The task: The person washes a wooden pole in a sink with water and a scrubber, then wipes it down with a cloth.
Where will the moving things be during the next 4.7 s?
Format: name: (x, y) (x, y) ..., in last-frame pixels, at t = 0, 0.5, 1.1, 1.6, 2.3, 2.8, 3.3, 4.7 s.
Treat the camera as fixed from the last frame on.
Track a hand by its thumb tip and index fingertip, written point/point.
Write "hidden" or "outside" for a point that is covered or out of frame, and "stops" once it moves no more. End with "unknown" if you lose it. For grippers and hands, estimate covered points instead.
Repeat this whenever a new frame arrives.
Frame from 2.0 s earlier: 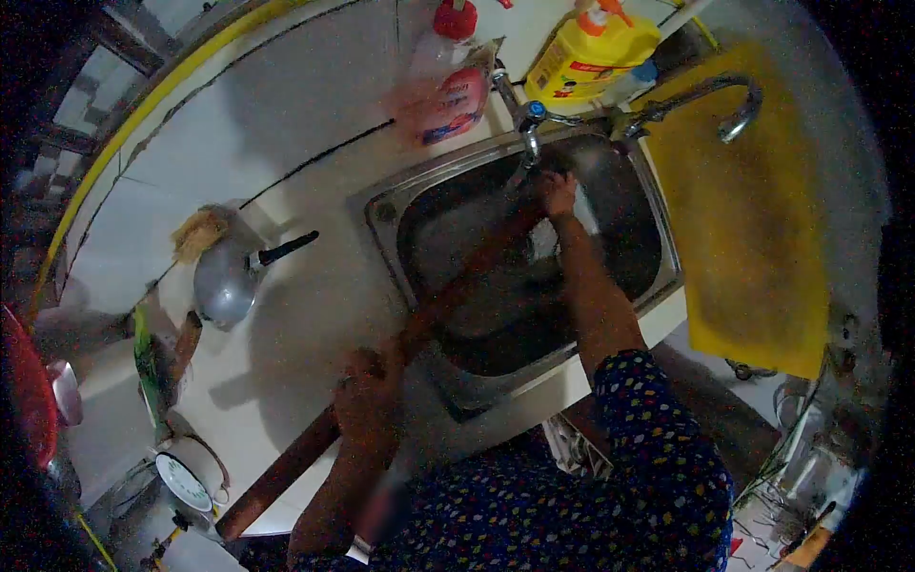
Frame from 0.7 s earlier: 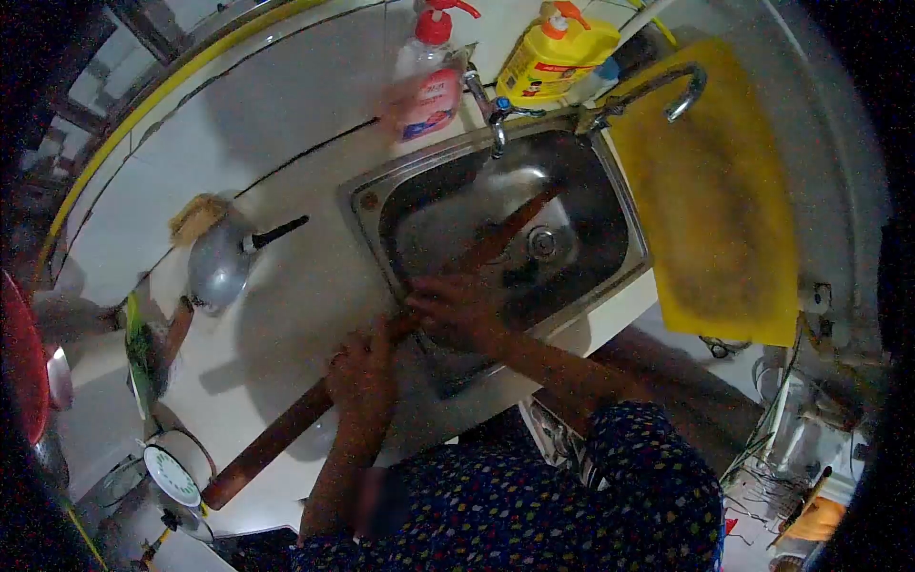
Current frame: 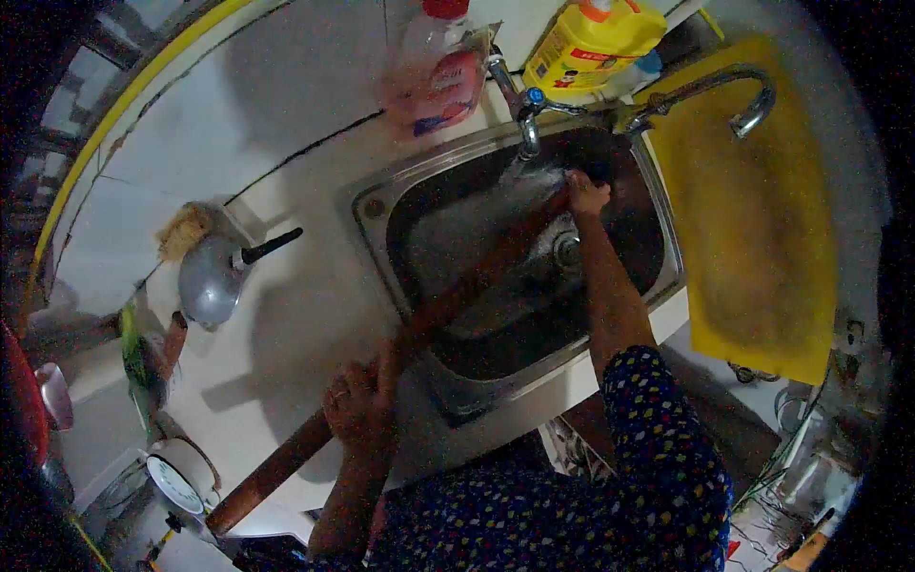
long brown wooden pole: (407, 340) (404, 330) (391, 316) (402, 329) (399, 342) (383, 362) (404, 341) (397, 359)
left hand: (373, 377)/(380, 342) (377, 362)/(367, 337) (368, 361)/(360, 318) (370, 363)/(357, 339) (368, 378)/(371, 338) (359, 395)/(346, 356) (380, 385)/(371, 346) (389, 373)/(379, 358)
right hand: (568, 176)/(579, 175) (474, 272)/(482, 260) (513, 216)/(517, 213) (556, 165)/(560, 169) (506, 185)/(514, 183) (512, 160)/(502, 164) (444, 293)/(442, 283) (423, 326)/(431, 309)

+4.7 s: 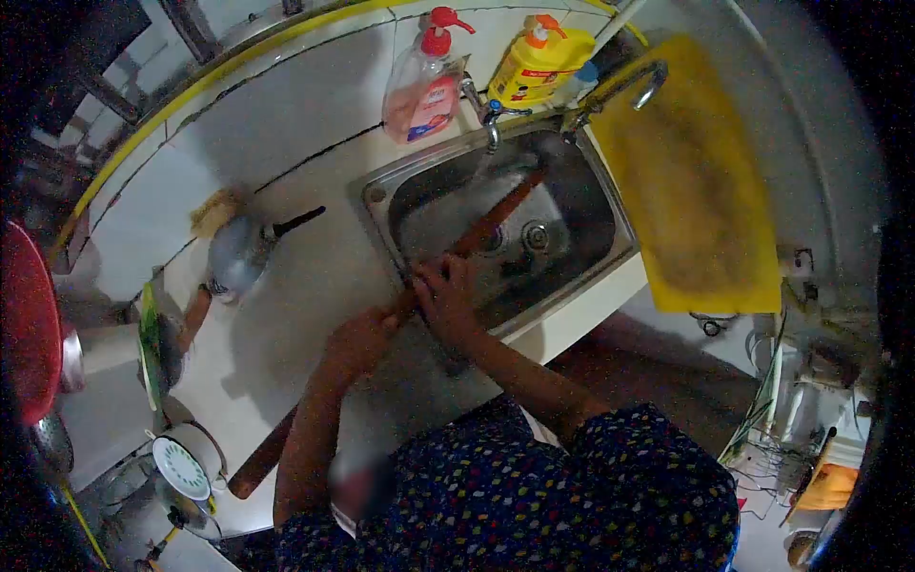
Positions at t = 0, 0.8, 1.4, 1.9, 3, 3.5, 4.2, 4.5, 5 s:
long brown wooden pole: (400, 310) (405, 316) (409, 331) (408, 339) (401, 328) (408, 330) (398, 311) (405, 319) (396, 339)
grey cleaning cloth: hidden hidden hidden hidden hidden (481, 176) (457, 241) (512, 184) (469, 244)
left hand: (396, 317)/(385, 313) (379, 348)/(399, 300) (379, 351)/(394, 303) (375, 419)/(363, 369) (369, 380)/(376, 329) (384, 371)/(393, 322) (385, 335)/(387, 294) (386, 345)/(399, 304) (363, 366)/(355, 327)
right hand: (421, 282)/(426, 270) (482, 199)/(504, 190) (502, 178)/(514, 175) (482, 179)/(492, 179) (480, 173)/(476, 168) (472, 172)/(475, 175) (453, 243)/(452, 234) (504, 184)/(507, 183) (463, 251)/(459, 240)

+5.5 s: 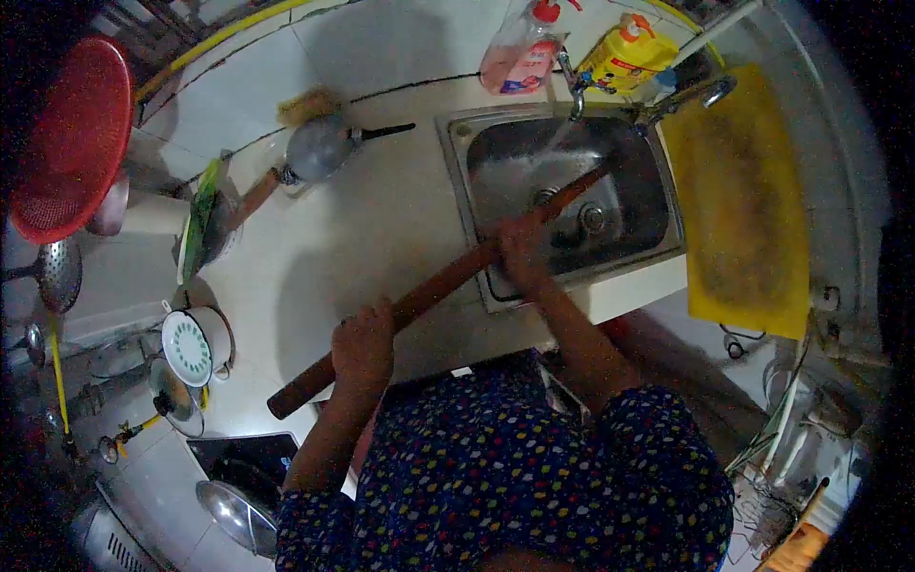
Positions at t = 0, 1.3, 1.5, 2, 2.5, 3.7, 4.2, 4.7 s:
long brown wooden pole: (443, 282) (450, 292) (456, 290) (467, 282) (501, 284) stops
grey cleaning cloth: (502, 236) (540, 231) (552, 202) (568, 137) (541, 166) (545, 164) (548, 165) (506, 176)
left hand: (381, 331)/(377, 309) (400, 338)/(385, 303) (426, 331)/(406, 304) (419, 333)/(414, 304) (528, 151)/(532, 159) (540, 151)/(544, 155) (544, 160)/(546, 156) (521, 178)/(517, 169)
right hand: (505, 228)/(498, 229) (539, 234)/(535, 225) (551, 205)/(552, 199) (560, 132)/(558, 130) (563, 155)/(554, 150) (547, 165)/(537, 170) (560, 156)/(549, 161) (546, 220)/(551, 224)

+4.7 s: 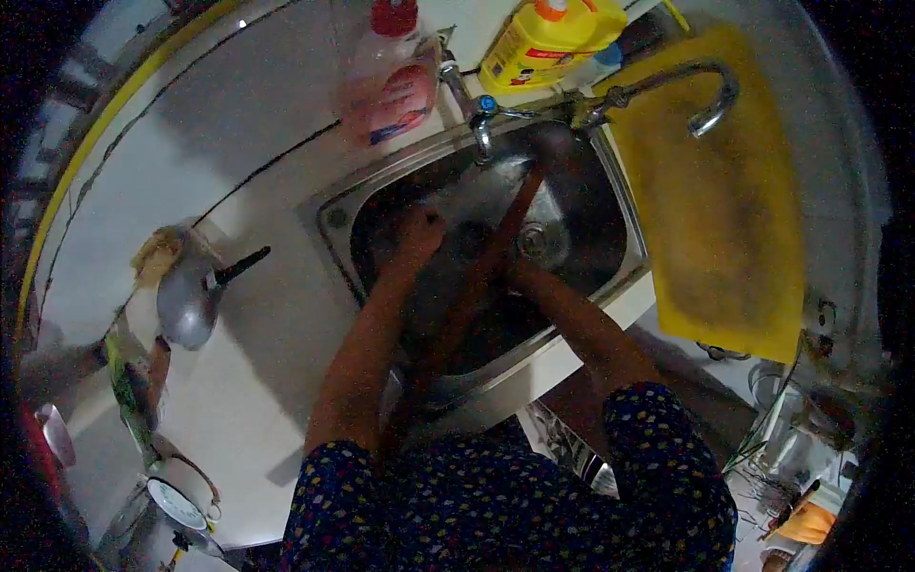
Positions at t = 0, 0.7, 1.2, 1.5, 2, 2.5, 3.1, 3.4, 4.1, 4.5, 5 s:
grey cleaning cloth: (420, 217) (408, 228) (418, 228) (417, 230) (390, 267) (390, 267) (437, 226) (448, 212) (464, 194) (471, 192) (468, 223)
steel wool scrubber: hidden (473, 186) (540, 182) (577, 197) (478, 230) (130, 306) (161, 323) stops
left hand: (437, 218)/(431, 205) (430, 245)/(425, 237) (444, 252)/(440, 247) (440, 261)/(438, 249) (477, 304)/(467, 245) (146, 341)/(124, 312) (409, 269)/(412, 251) (441, 193)/(444, 185) (463, 184)/(465, 181) (475, 193)/(467, 195) (467, 212)/(472, 212)
right hand: (479, 256)/(486, 256) (462, 174)/(453, 169) (555, 194)/(550, 166) (593, 220)/(594, 176) (477, 247)/(473, 231) (482, 223)/(475, 211) (442, 204)/(445, 198) (475, 179)/(462, 180) (461, 186)/(457, 186) (480, 189)/(464, 195) (478, 209)/(482, 197)

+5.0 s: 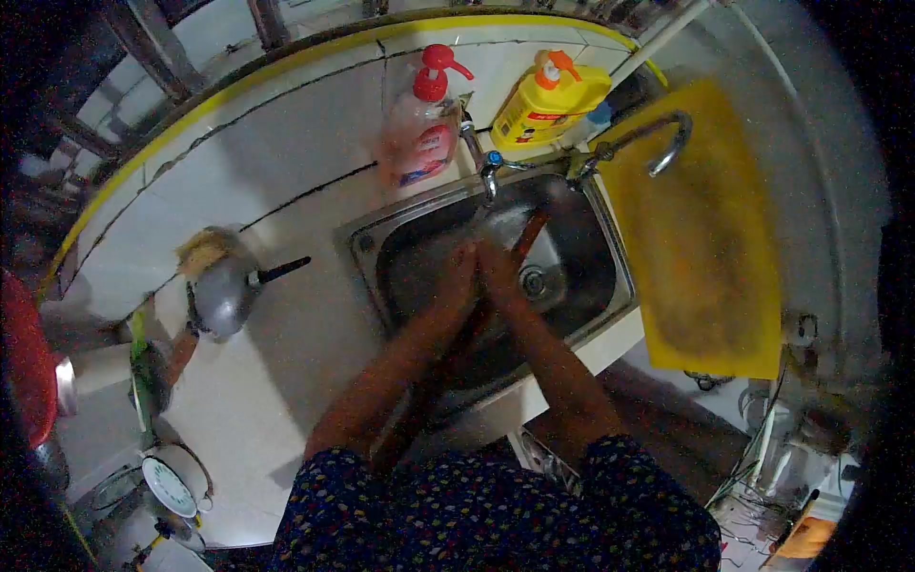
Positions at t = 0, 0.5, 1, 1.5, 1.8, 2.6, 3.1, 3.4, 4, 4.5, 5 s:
long brown wooden pole: (445, 369) (445, 369) (445, 369) (445, 369) (445, 369) (389, 400) (408, 436) (405, 425) (363, 410) (343, 407) (340, 413)
grey cleaning cloth: (476, 253) (324, 347) (302, 408) (422, 474) (325, 501) (301, 456) (272, 449) (277, 332) (326, 431) (344, 477) (239, 500)
left hand: (475, 248)/(480, 250) (347, 332)/(342, 311) (308, 366)/(309, 338) (313, 453)/(309, 404) (296, 495)/(287, 460) (319, 432)/(308, 412) (320, 420)/(305, 402) (321, 315)/(312, 290) (405, 389)/(403, 360) (383, 439)/(367, 425) (270, 487)/(238, 488)
right hand: (485, 249)/(489, 238) (486, 212)/(507, 191) (469, 388)/(472, 358) (452, 370)/(457, 337) (366, 444)/(366, 386) (395, 507)/(357, 503) (401, 511)/(362, 509) (391, 502)/(348, 495) (356, 479)/(317, 463) (344, 484)/(314, 471) (358, 479)/(326, 465)

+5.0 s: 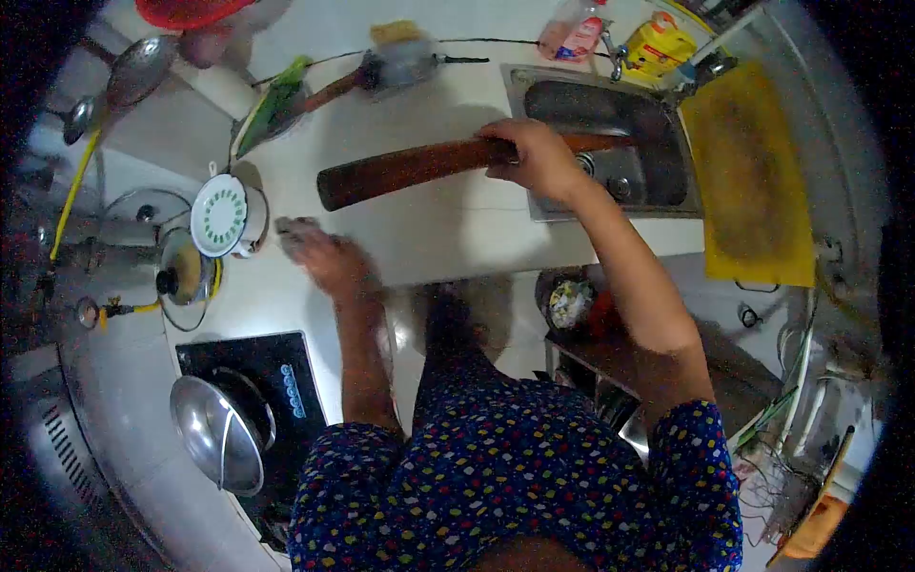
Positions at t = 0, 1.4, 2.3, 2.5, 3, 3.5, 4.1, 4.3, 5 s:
long brown wooden pole: (479, 152) (492, 156) (507, 152) (506, 158) (533, 163) stops
grey cleaning cloth: (300, 237) (537, 178) (593, 211) (532, 193) (502, 85) (517, 38) (541, 61) (556, 72) (640, 100)
left hand: (340, 241)/(308, 225) (548, 215)/(551, 194) (495, 166)/(507, 143) (500, 162)/(504, 150) (459, 147)/(446, 110) (465, 168)/(443, 105) (471, 163)/(446, 96) (471, 165)/(446, 104) (470, 168)/(444, 105)
right hand: (496, 170)/(483, 135) (543, 200)/(557, 181) (585, 209)/(589, 206) (531, 199)/(532, 187) (503, 106)/(499, 84) (513, 44)/(516, 35) (543, 72)/(550, 60) (555, 81)/(555, 71) (623, 96)/(634, 85)

